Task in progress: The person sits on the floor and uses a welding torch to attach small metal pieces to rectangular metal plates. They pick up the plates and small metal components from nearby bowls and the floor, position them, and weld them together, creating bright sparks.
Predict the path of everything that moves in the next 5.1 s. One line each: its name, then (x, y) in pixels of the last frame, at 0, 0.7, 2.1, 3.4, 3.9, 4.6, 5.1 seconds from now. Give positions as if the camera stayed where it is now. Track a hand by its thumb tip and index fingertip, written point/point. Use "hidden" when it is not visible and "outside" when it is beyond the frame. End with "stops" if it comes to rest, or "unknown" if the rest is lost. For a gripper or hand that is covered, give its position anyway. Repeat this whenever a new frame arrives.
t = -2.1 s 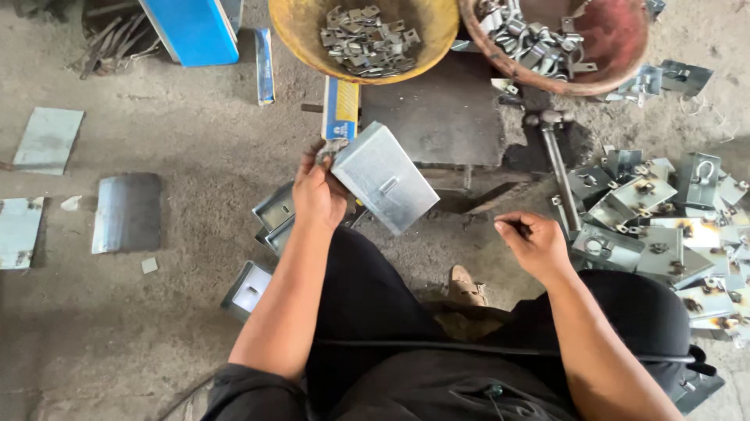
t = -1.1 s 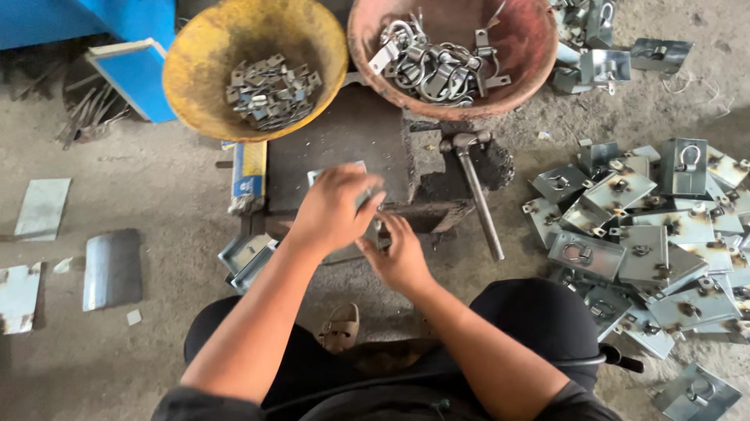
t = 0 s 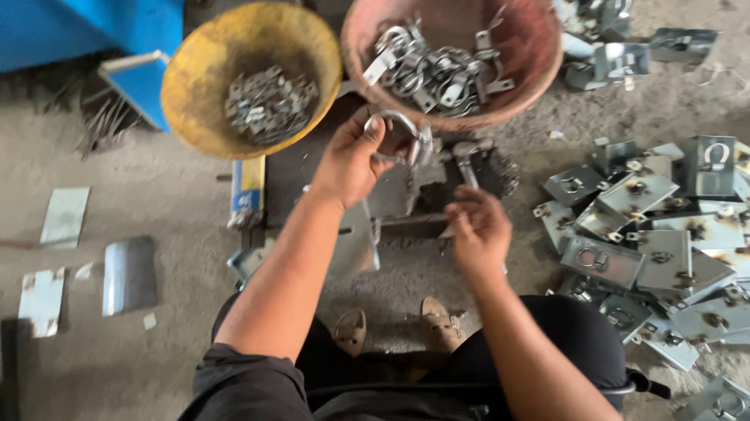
rectangular metal tray plate: (349, 242) (349, 242) (345, 172) (356, 165) (347, 164) stops
metal ring latch: (401, 138) (339, 186) (344, 167) (354, 149) (345, 150) (344, 147) hidden
ball-peen hammer: (468, 173) (458, 176) (465, 180) (458, 210) stops
welding electrode holder with cable: (648, 385) (648, 385) (648, 385) (675, 254) (400, 219) (378, 220) (373, 222)
left hand: (374, 124)/(387, 123) (345, 163)/(335, 161) (351, 175)/(338, 150) (346, 146)/(345, 140) (339, 147)/(337, 142) stops
right hand: (454, 207)/(461, 189) (484, 218)/(497, 194) (496, 211)/(499, 185) (718, 232)/(683, 213) (395, 225)/(424, 183) (371, 238)/(402, 193) (368, 239)/(399, 193)

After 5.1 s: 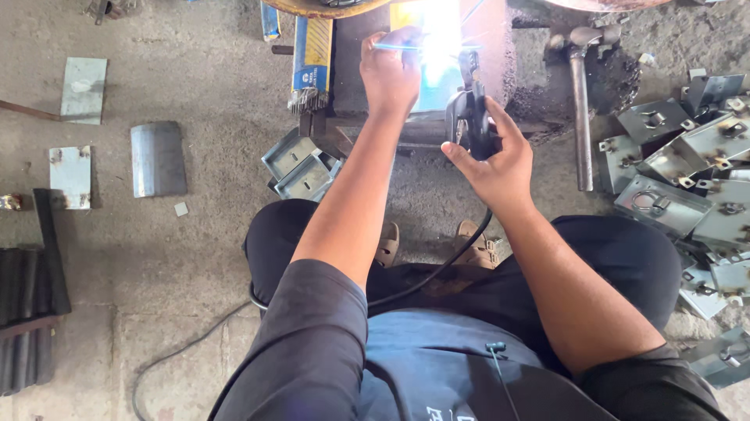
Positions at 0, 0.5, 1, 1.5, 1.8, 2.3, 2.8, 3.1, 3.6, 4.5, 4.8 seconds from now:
rectangular metal tray plate: (429, 58) (430, 59) (430, 61) (427, 63) (426, 61) (419, 67) (423, 62) (440, 65) (450, 62) (431, 73) (434, 73)
metal ring latch: hidden hidden hidden (423, 46) (421, 47) (417, 53) (416, 48) (433, 49) (448, 45) (462, 86) (465, 84)
ball-peen hammer: (581, 99) (581, 99) (581, 99) (581, 99) (581, 99) (581, 99) (581, 99) (581, 99) (581, 99) (581, 99) (613, 100)
welding electrode holder with cable: (472, 117) (470, 118) (469, 120) (485, 106) (494, 107) (531, 115) (585, 135) (583, 130) (641, 163) (732, 321) (732, 321)
left hand: (415, 41)/(415, 33) (410, 39)/(417, 33) (406, 43)/(410, 31) (412, 40)/(413, 33) (415, 42)/(408, 29) (460, 125)/(388, 85) (368, 125)/(440, 115) (378, 126)/(454, 124) (390, 121)/(452, 110) (400, 98)/outside (407, 100)/(431, 2)
right hand: (446, 146)/(487, 99) (442, 151)/(481, 101) (439, 154)/(486, 100) (456, 135)/(499, 87) (465, 133)/(499, 88) (503, 125)/(534, 86) (566, 124)/(596, 86) (559, 124)/(588, 85) (665, 131)/(635, 124) (591, 136)/(637, 104) (591, 144)/(607, 107)

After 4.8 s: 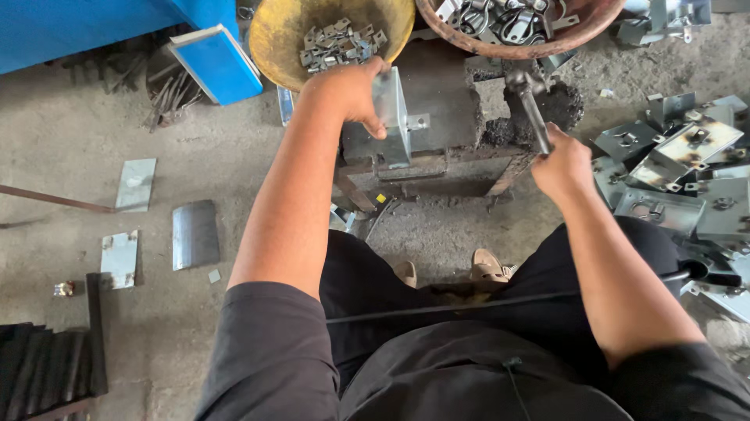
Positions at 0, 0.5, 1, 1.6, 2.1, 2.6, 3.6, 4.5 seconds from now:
rectangular metal tray plate: (393, 117) (392, 114) (392, 113) (394, 90) (396, 102) (422, 81) (417, 115) (412, 115)
metal ring latch: (418, 122) (418, 117) (416, 117) (405, 115) (402, 125) (399, 66) (415, 114) hidden
ball-peen hammer: (531, 110) (433, 115) (447, 101) (520, 112) (532, 123) stops
welding electrode holder with cable: (712, 278) (712, 278) (712, 278) (712, 278) (712, 278) (719, 299) (486, 129) (460, 131)
left hand: (374, 139)/(381, 70) (377, 133)/(383, 56) (378, 134)/(381, 57) (360, 68)/(352, 50) (365, 147)/(423, 130) (389, 111)/(383, 104) (379, 161)/(363, 99) (371, 166)/(354, 109)
right hand: (542, 157)/(547, 126) (470, 158)/(466, 119) (483, 147)/(482, 114) (538, 155)/(535, 130) (569, 155)/(593, 129) (737, 276)/(725, 282) (473, 141)/(490, 120) (440, 157)/(455, 130)

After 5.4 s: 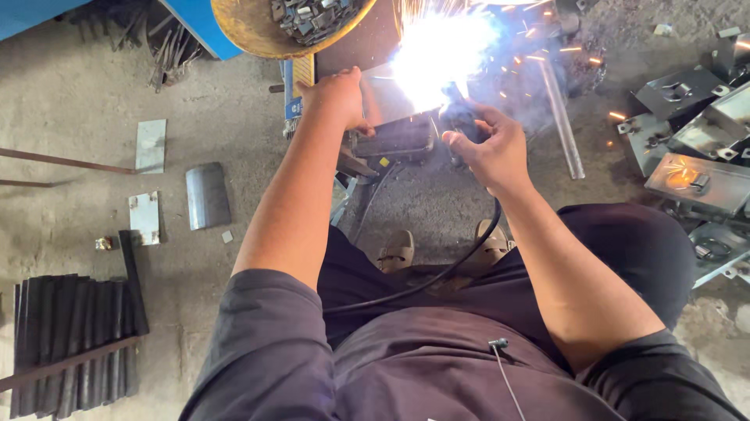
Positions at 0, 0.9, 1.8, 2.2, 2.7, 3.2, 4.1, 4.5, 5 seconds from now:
welding electrode holder with cable: (461, 120) (487, 102) (394, 146) (397, 145) (400, 146) (404, 144) (449, 103) (515, 94) (526, 76)
left hand: (370, 140)/(351, 66) (385, 130)/(363, 53) (458, 239)/(462, 205) (457, 241)/(462, 208) (459, 242)/(465, 206) (460, 240)/(464, 207) (460, 241)/(462, 203) (410, 181)/(412, 139) (348, 6)/outside
right hand: (448, 135)/(463, 100) (489, 102)/(503, 71) (439, 166)/(439, 127) (444, 164)/(445, 126) (450, 162)/(450, 124) (453, 161)/(452, 124) (525, 123)/(534, 62) (605, 69)/(561, 77) (591, 71)/(568, 67)

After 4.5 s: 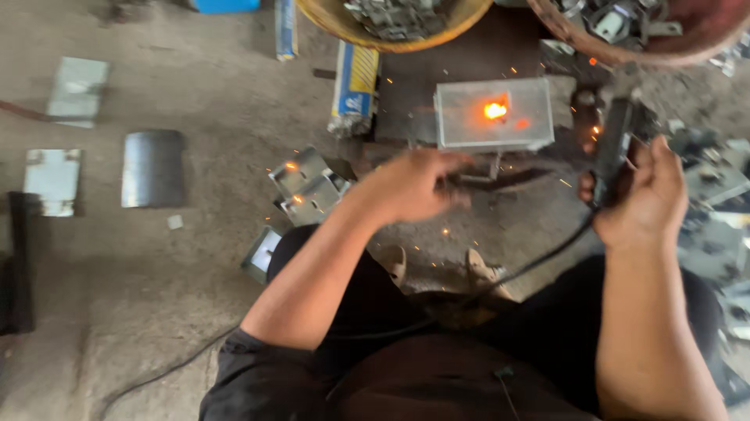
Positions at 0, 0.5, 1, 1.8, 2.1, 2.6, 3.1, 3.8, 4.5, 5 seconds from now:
welding electrode holder with cable: (614, 150) (621, 145) (604, 146) (588, 144) (579, 151) (551, 167) (493, 184) (475, 192) stops
small metal tab with hole: hidden hidden hidden hidden outside (445, 141) (436, 155) (434, 159) (437, 159) hidden
left hand: (466, 202)/(475, 160) outside outside (414, 13)/(428, 2) outside (420, 146)/(425, 156) (425, 157)/(429, 160) stops
right hand: (659, 144)/(613, 139) (648, 143)/(623, 132) (626, 144)/(611, 125) (605, 149)/(591, 130) (594, 149)/(580, 136) (562, 163)/(550, 147) (497, 212)/(505, 175) (478, 216)/(492, 189) stops

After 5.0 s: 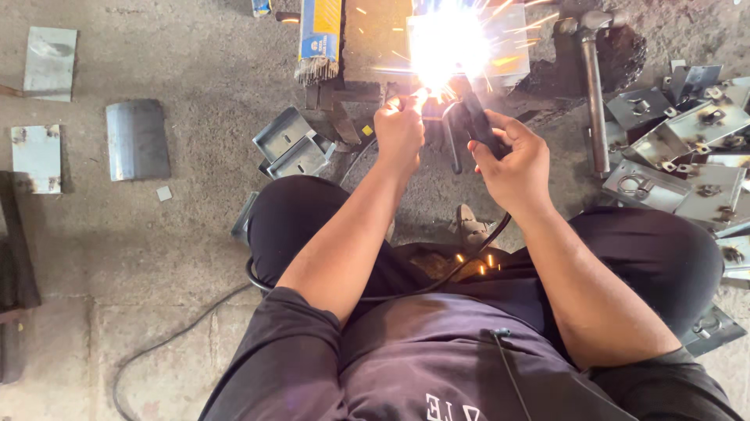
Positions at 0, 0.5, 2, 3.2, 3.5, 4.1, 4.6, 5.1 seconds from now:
metal ring latch: (476, 37) (476, 37) (476, 37) (476, 37) (476, 37) (476, 37) (476, 37) (461, 49)
welding electrode holder with cable: (471, 122) (472, 123) (455, 138) (445, 148) (446, 146) (454, 143) (638, 77) (735, 86)
small metal tab with hole: hidden hidden (437, 83) (437, 83) (437, 83) (437, 83) (437, 83) (402, 90)
left hand: (422, 91)/(420, 102) (418, 92)/(418, 104) (354, 70)/(379, 92) (288, 62)/(331, 80) (287, 63)/(331, 79) (303, 60)/(327, 77) (410, 85)/(413, 84) (520, 69)/(529, 39)
right hand: (471, 143)/(484, 114) (474, 144)/(484, 115) (465, 170)/(464, 133) (451, 172)/(449, 138) (453, 171)/(449, 138) (457, 167)/(454, 135) (664, 95)/(676, 57) outside/(717, 97)

